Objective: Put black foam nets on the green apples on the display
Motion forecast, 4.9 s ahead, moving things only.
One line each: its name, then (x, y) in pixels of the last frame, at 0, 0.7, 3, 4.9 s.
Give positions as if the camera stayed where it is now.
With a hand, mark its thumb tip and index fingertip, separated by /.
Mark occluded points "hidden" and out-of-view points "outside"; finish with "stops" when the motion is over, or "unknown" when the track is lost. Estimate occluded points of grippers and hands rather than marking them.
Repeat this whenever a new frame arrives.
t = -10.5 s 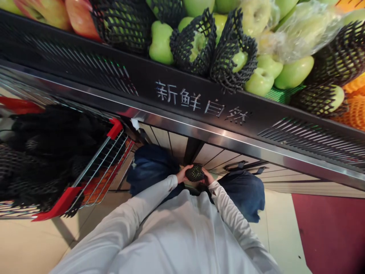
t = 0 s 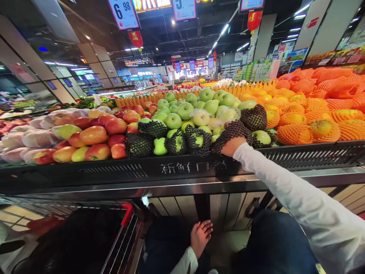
green apple: hidden (235, 130) (213, 233) (218, 239)
black foam net: hidden (245, 140) (216, 231) (215, 241)
left hand: (200, 222)/(209, 222) (204, 201)/(205, 193) (206, 224)/(210, 227) (217, 233)/(217, 233)

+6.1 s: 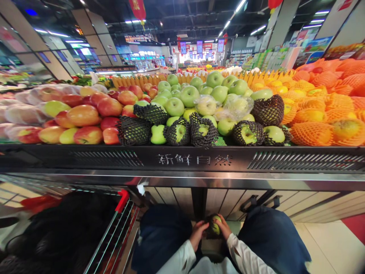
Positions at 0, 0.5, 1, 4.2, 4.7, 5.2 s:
green apple: (215, 225) (213, 225) (241, 193) hidden hidden hidden
black foam net: (212, 226) (211, 226) (239, 193) hidden hidden hidden
black foam net: hidden hidden hidden hidden outside (205, 238)
left hand: (209, 222)/(209, 223) (211, 224)/(208, 225) (202, 213)/(205, 225) (44, 240)/(39, 238) (28, 220)/(29, 208) (201, 236)/(203, 230)
right hand: (215, 219)/(214, 216) (212, 225)/(212, 220) (233, 204)/(242, 179) unknown

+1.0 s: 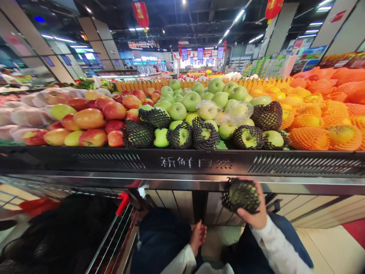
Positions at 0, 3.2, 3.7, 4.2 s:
black foam net: hidden hidden (3, 215) (206, 244)
left hand: (202, 219)/(206, 230) (43, 244)/(38, 243) (31, 223)/(32, 211) (202, 242)/(204, 235)

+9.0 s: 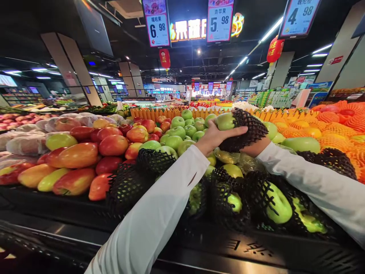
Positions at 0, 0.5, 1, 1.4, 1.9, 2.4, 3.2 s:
black foam net: (244, 129) (237, 127) (234, 127) (238, 129) (240, 129) (242, 128) (237, 128)
green apple: (228, 124) (229, 127) (231, 127) (236, 129) (238, 129) (240, 128) (234, 129)
left hand: (240, 123)/(223, 115) (224, 106)/(231, 123) (224, 105)/(230, 120) (233, 117)/(224, 134) (232, 129)/(228, 122) (235, 128)/(225, 127) unknown
right hand: (224, 140)/(218, 127) (238, 138)/(234, 129) (236, 139)/(235, 116) (232, 143)/(238, 112) (229, 139)/(238, 123) (231, 140)/(238, 121) (232, 146)/(239, 117)

